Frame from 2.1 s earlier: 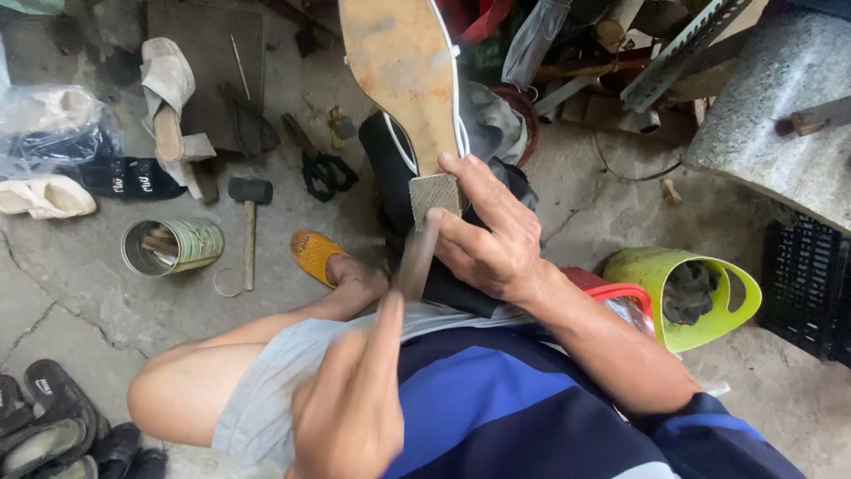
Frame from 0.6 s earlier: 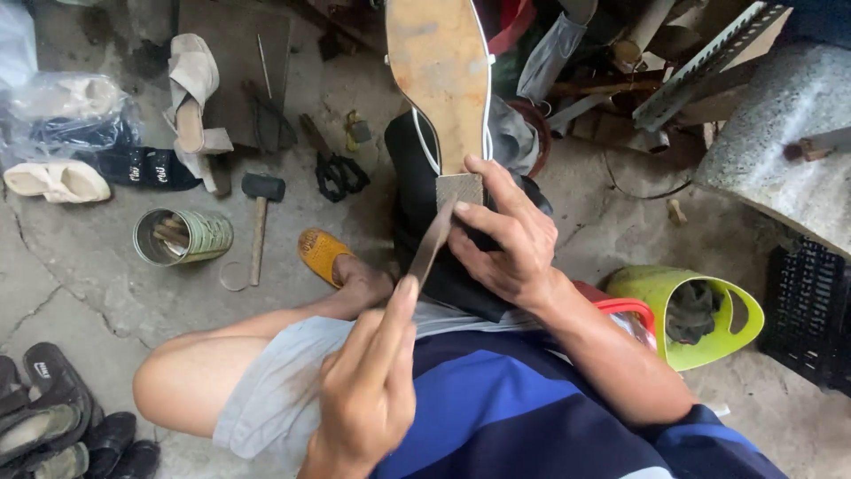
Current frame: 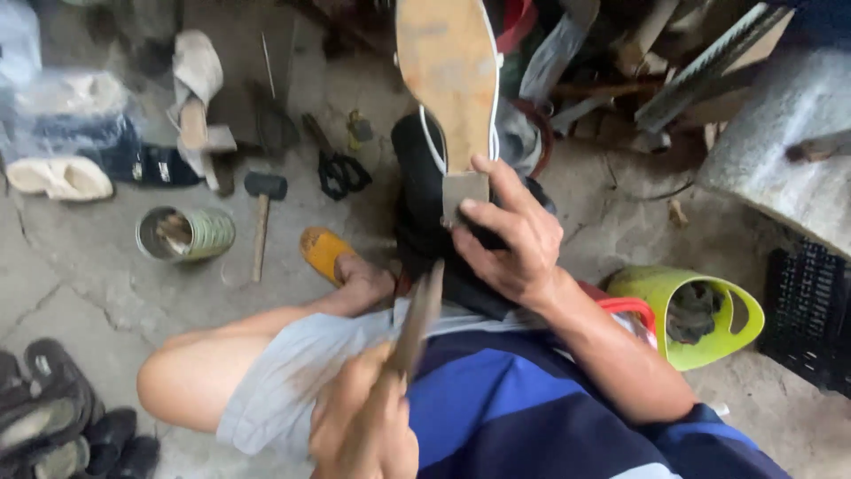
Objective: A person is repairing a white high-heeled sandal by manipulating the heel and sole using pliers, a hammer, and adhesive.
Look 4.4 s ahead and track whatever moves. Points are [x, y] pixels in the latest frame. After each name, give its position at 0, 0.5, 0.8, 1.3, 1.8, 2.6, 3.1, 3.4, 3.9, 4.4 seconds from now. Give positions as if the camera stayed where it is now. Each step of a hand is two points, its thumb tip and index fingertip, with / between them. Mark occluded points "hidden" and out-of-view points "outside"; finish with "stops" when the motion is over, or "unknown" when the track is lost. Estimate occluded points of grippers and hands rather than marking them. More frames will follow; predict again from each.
white strappy high-heeled sandal: [455, 96] [453, 105] [423, 106] [403, 99] [399, 99] [467, 160] [474, 149] [419, 128] [370, 119] [374, 118]
red-handled cobbler's hammer pliers: [414, 330] [270, 319] [380, 261] [442, 215] [421, 307] [264, 168] [257, 144] stops
blue-handled cutting pliers: [273, 122] [273, 122] [273, 122] [273, 122] [273, 122] [273, 122] [285, 117] [297, 141] [346, 236] [372, 216]
left hand: [396, 398]/[401, 345] [308, 377]/[267, 337] [372, 336]/[350, 294] [415, 280]/[414, 252] [380, 339]/[392, 343] [274, 162]/[253, 159] [313, 139]/[268, 122] [286, 164]/[285, 161] [351, 253]/[345, 255] [356, 252]/[350, 230]
right hand: [460, 219]/[474, 208] [472, 206]/[498, 173] [472, 193]/[479, 164] [421, 205]/[449, 165] [419, 205]/[449, 165] [528, 220]/[529, 170] [504, 217]/[545, 154] [456, 206]/[467, 152] [411, 172]/[422, 143] [407, 183]/[421, 147]

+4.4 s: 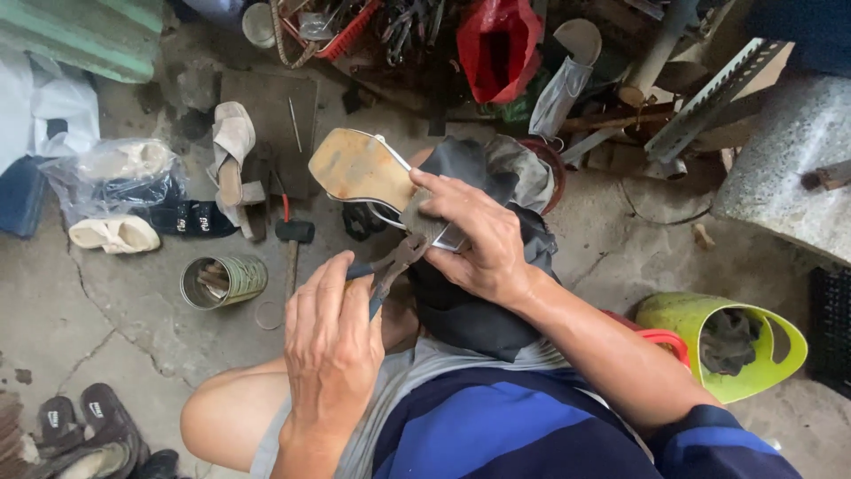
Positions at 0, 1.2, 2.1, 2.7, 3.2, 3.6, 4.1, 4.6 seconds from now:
white strappy high-heeled sandal: [382, 184] [366, 203] [502, 161] [485, 168] [450, 224] [453, 223] [459, 212] [440, 198]
blue-handled cutting pliers: [386, 269] [340, 244] [463, 174] [454, 170] [430, 191] [443, 188] [444, 178] [400, 183]
left hand: [372, 302]/[366, 283] [348, 249]/[337, 270] [477, 175]/[452, 191] [437, 185]/[437, 171] [418, 181]/[430, 148] [427, 181]/[434, 160] [441, 188]/[438, 173] [394, 180]/[409, 160]
right hand: [416, 238]/[425, 206] [377, 214]/[364, 190] [505, 168]/[520, 140] [493, 165]/[505, 139] [480, 201]/[466, 177] [484, 203]/[469, 176] [483, 176]/[469, 159] [465, 181]/[453, 150]

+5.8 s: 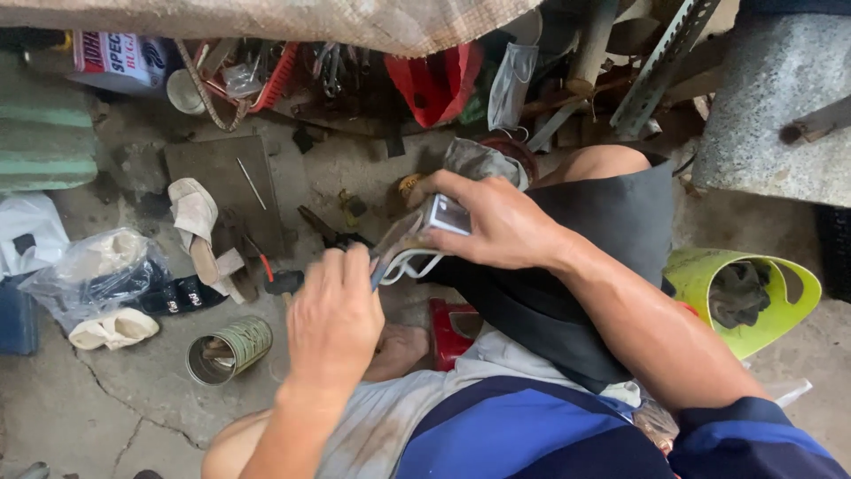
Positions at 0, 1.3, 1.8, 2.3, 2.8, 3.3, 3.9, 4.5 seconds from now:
white strappy high-heeled sandal: [419, 239] [478, 220] [488, 201] [461, 209] [458, 229] [433, 244] [432, 241] [487, 235]
red-handled cobbler's hammer pliers: [258, 253] [258, 253] [253, 242] [233, 263] [478, 380] [425, 413] [429, 413] [277, 303]
blue-handled cutting pliers: [386, 259] [292, 265] [270, 228] stops
left hand: [370, 268]/[360, 263] [309, 265]/[312, 271] [289, 259]/[250, 251] [259, 256]/[257, 256] [455, 449]/[452, 401] outside [443, 433]/[434, 422] [279, 306]/[292, 314]
right hand: [425, 237]/[414, 195] [533, 331]/[562, 259] [564, 270]/[558, 243] [489, 280]/[531, 234] [509, 289]/[525, 248] [503, 304]/[524, 250] [497, 298]/[531, 245] [569, 341]/[571, 273]

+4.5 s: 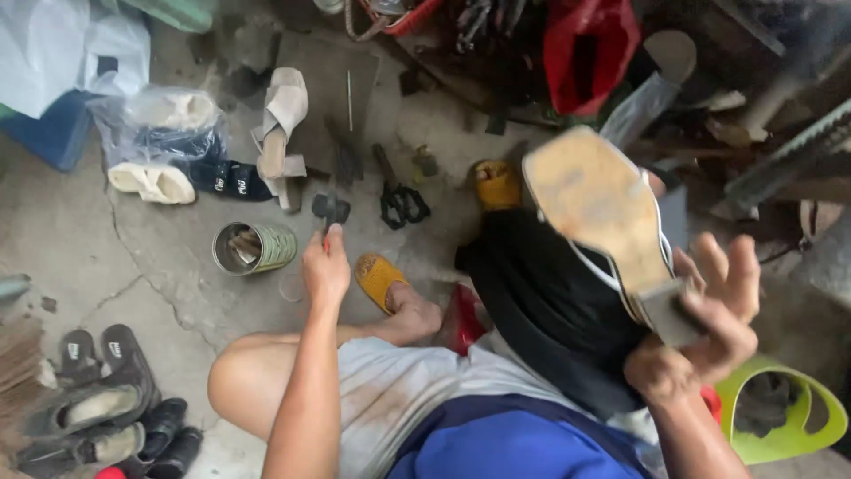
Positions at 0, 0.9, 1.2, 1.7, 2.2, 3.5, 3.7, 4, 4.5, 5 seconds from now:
white strappy high-heeled sandal: [618, 233] [547, 204] [550, 212] [565, 214] [572, 216] [552, 237] [549, 236] [546, 233] [537, 243] [538, 252]
red-handled cobbler's hammer pliers: [328, 224] hidden hidden [344, 164] stops
small nail: hidden hidden hidden hidden outside [597, 313] [598, 309] [595, 304] [601, 301] [604, 315]
left hand: [333, 227]/[337, 240] outside outside outside outside [589, 324]/[576, 329] [594, 316]/[581, 324] [591, 311]/[581, 323] [594, 309]/[583, 317] [610, 323]/[600, 321]
right hand: [672, 364]/[694, 302] [592, 332]/[612, 270] [602, 330]/[610, 261] [622, 333]/[622, 264] [621, 335]/[627, 263] [553, 362]/[648, 312] [555, 360]/[648, 307] [559, 361]/[648, 301] [585, 344]/[598, 312] [599, 324]/[608, 311]

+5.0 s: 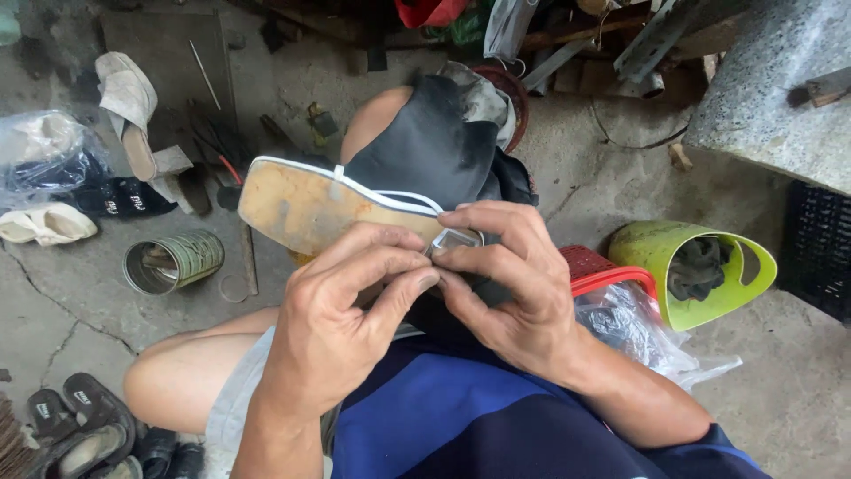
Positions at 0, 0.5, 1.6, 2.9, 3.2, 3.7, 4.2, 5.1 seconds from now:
white strappy high-heeled sandal: [352, 216] [359, 200] [364, 203] [387, 233] [376, 233] [373, 252] [360, 251] [344, 253]
red-handled cobbler's hammer pliers: [221, 158] [221, 158] [214, 172] [422, 280] [417, 290] [385, 309] [407, 299] [399, 313]
small nail: [433, 263] [452, 242] [447, 227] hidden hidden hidden hidden hidden
left hand: [433, 272]/[427, 271] [453, 250]/[438, 253] [240, 175]/[196, 163] [398, 356]/[405, 322] [389, 365]/[394, 341] [371, 386]/[364, 346] [380, 383]/[378, 355] [362, 411]/[367, 382]
right hand: [437, 272]/[442, 256] [464, 253]/[465, 237] [454, 246]/[451, 236] [459, 263]/[460, 266] [462, 261]/[463, 259] [464, 276]/[446, 247] [462, 270]/[433, 241] [446, 270]/[427, 215]

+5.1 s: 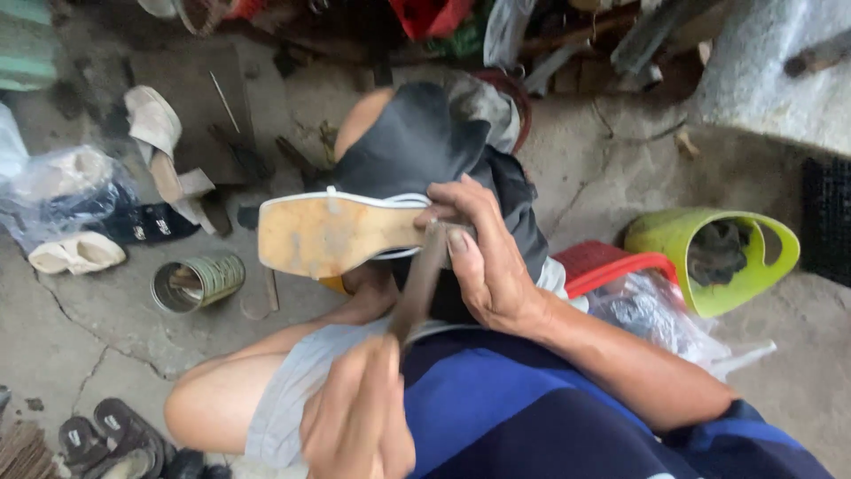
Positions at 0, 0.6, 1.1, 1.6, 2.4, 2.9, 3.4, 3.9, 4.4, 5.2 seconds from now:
white strappy high-heeled sandal: [362, 232] [342, 207] [343, 210] [347, 202] [357, 189] [392, 202] [362, 204] [360, 206] [350, 205] [363, 208]
red-handled cobbler's hammer pliers: [416, 290] [332, 296] [379, 244] [412, 245] [381, 275] [319, 319] [416, 235] [410, 301] [410, 271] [424, 286]
left hand: [387, 375]/[390, 349] [336, 377]/[314, 338] [360, 338]/[348, 301] [377, 335]/[373, 306] [344, 382]/[331, 344] [312, 356]/[357, 361] [399, 317]/[390, 281] [380, 330]/[392, 311] [381, 338]/[386, 311] [387, 345]/[391, 307]
right hand: [459, 240]/[438, 194] [452, 203]/[426, 165] [439, 222]/[421, 177] [441, 220]/[423, 176] [452, 218]/[434, 168] [519, 148]/[474, 125] [469, 205]/[438, 167] [468, 206]/[438, 169] [463, 210]/[433, 169] [471, 217]/[453, 149]

